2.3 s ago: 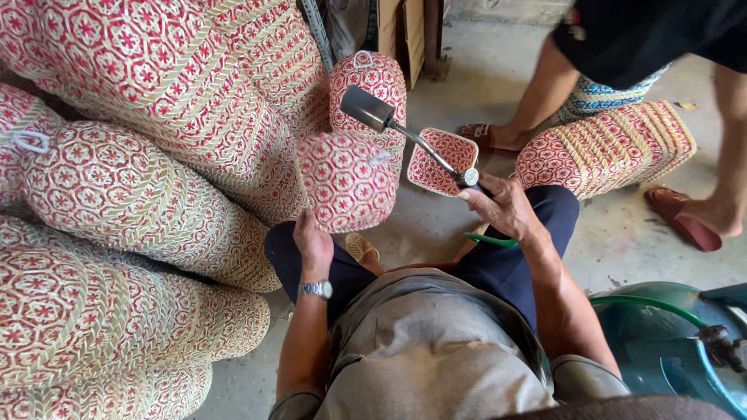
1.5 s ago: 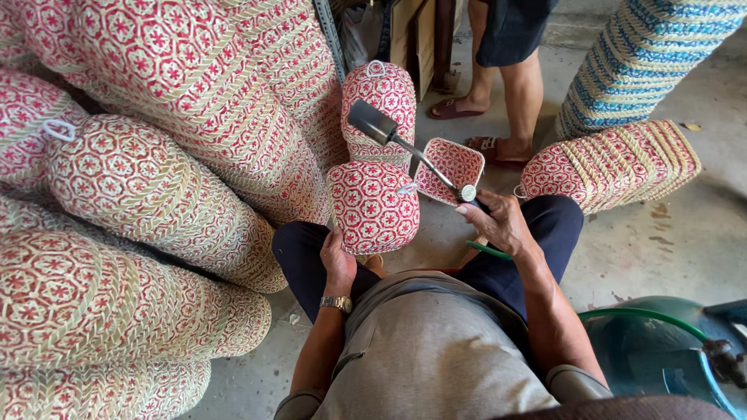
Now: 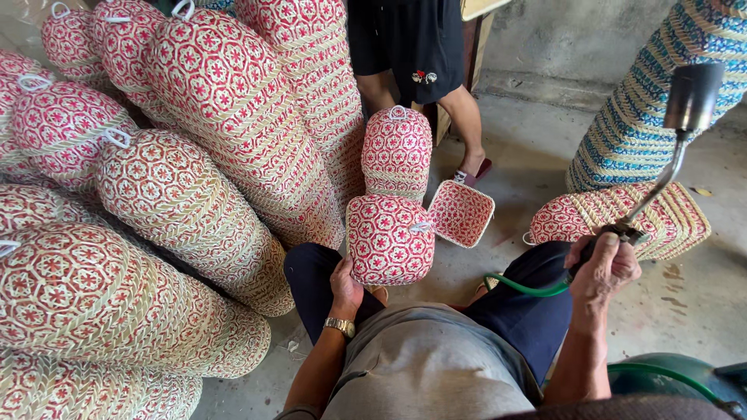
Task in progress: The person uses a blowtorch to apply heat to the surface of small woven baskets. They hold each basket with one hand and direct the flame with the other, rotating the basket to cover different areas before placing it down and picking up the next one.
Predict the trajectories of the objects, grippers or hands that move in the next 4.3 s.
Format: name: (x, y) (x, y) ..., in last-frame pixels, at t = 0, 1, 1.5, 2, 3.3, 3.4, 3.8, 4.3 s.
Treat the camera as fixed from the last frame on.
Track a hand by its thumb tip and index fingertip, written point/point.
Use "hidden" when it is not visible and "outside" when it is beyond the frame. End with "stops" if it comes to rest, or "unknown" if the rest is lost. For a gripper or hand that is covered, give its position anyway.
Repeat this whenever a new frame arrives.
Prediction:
gas blowtorch with green hose: (656, 190) (651, 179) (650, 159) (649, 170) (624, 177) (620, 181) (621, 181) (512, 136)
small red-patterned woven basket: (390, 239) (361, 138) (406, 59) (419, 71) (472, 100) stops
small red-patterned woven basket: (460, 213) (460, 213) (460, 213) (460, 213) (460, 213) (446, 203) (439, 211) (450, 251)
left hand: (348, 256)/(354, 250) (318, 191)/(327, 177) (334, 135)/(341, 125) (345, 140)/(351, 135) (469, 193)/(465, 190) (464, 185)/(455, 188) (452, 179)/(440, 185) (453, 243)/(444, 228)
right hand: (614, 234)/(592, 238) (621, 211)/(595, 217) (610, 200)/(589, 204) (612, 208)/(592, 213) (590, 206)/(575, 208) (586, 207)/(572, 210) (583, 209)/(573, 210) (511, 158)/(511, 175)

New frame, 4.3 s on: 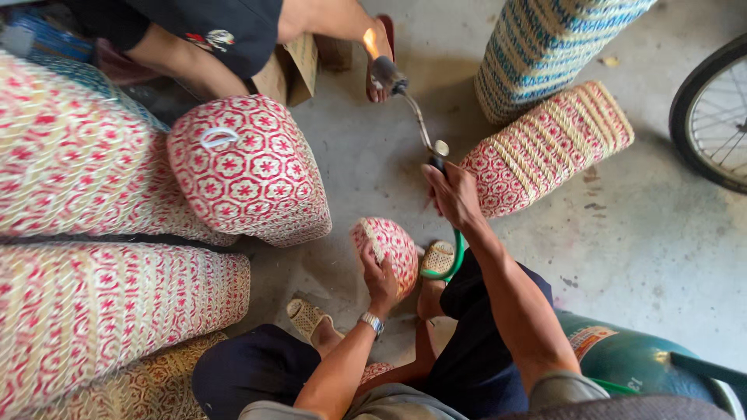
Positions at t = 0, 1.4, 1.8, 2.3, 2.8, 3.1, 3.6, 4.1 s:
gas blowtorch with green hose: (423, 128) (407, 302) (378, 304) (345, 345) (369, 306) (372, 293) (362, 320) (330, 353)
small red-patterned woven basket: (386, 254) (133, 299) (50, 281) (61, 243) (46, 240) (47, 265) (109, 300) (97, 294)
left hand: (386, 256)/(370, 241) outside/(7, 375) outside outside/(14, 286) outside outside outside/(7, 358) outside/(23, 370)
right hand: (427, 166)/(433, 187) (466, 361)/(478, 358) (440, 365)/(457, 354) (406, 388)/(423, 361) (424, 358)/(443, 352) (431, 346)/(450, 346) (440, 382)/(464, 362) (416, 406)/(432, 372)

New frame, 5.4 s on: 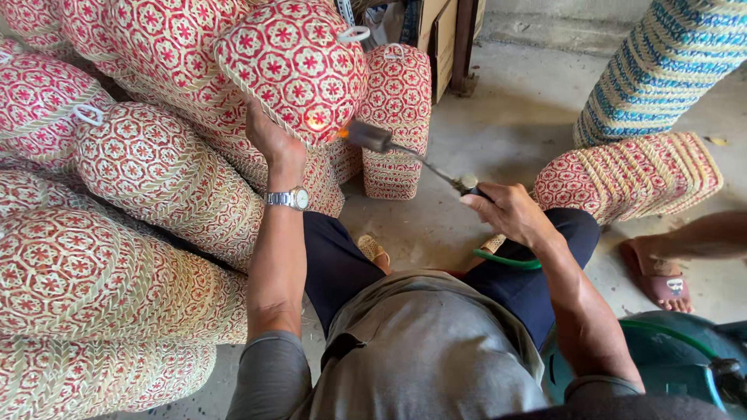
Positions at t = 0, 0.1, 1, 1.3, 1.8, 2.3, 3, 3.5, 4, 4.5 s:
gas blowtorch with green hose: (427, 165) (449, 154) (452, 152) (439, 147) (455, 119) (478, 98) (502, 84) (506, 100) (481, 109) (406, 183)
small red-patterned woven basket: (293, 70) (291, 71) (284, 73) (312, 85) (312, 88) (324, 93) (364, 98) (400, 149) (423, 212) (390, 153)
left hand: (246, 98)/(253, 85) (251, 98)/(256, 83) (249, 105)/(254, 84) (288, 100)/(298, 87) (335, 137)/(336, 131) (349, 161)/(350, 150) (390, 165)/(394, 153) (447, 203)/(439, 175) (374, 200)/(368, 212) (352, 193)/(357, 187)
right hand: (467, 199)/(484, 208) (477, 193)/(493, 204) (486, 186)/(502, 199) (479, 186)/(494, 195) (500, 162)/(517, 170) (513, 144)/(530, 152) (479, 144)/(486, 158) (465, 153)/(476, 164) (467, 164)/(486, 167) (438, 209)/(448, 209)

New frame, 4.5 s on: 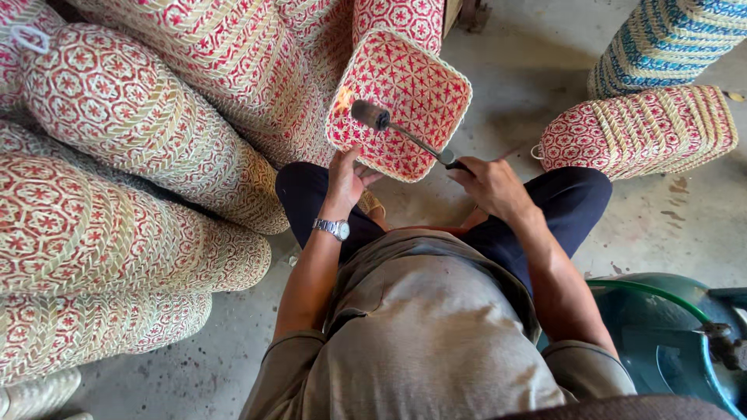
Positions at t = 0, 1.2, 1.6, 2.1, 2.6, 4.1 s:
gas blowtorch with green hose: (418, 142) (457, 82) (491, 89) (454, 87) (472, 100) (456, 102)
small red-patterned woven basket: (399, 105) (360, 96) (342, 90) (355, 81) (340, 71) (367, 49)
left hand: (356, 149)/(360, 141) (326, 141)/(322, 127) (301, 132)/(302, 120) (347, 139)/(349, 128) (341, 134)/(342, 126) (359, 117)/(348, 106)
right hand: (452, 173)/(462, 174) (499, 124)/(510, 144) (547, 126)/(559, 157) (484, 134)/(491, 134) (497, 147)/(508, 159) (481, 147)/(498, 150)

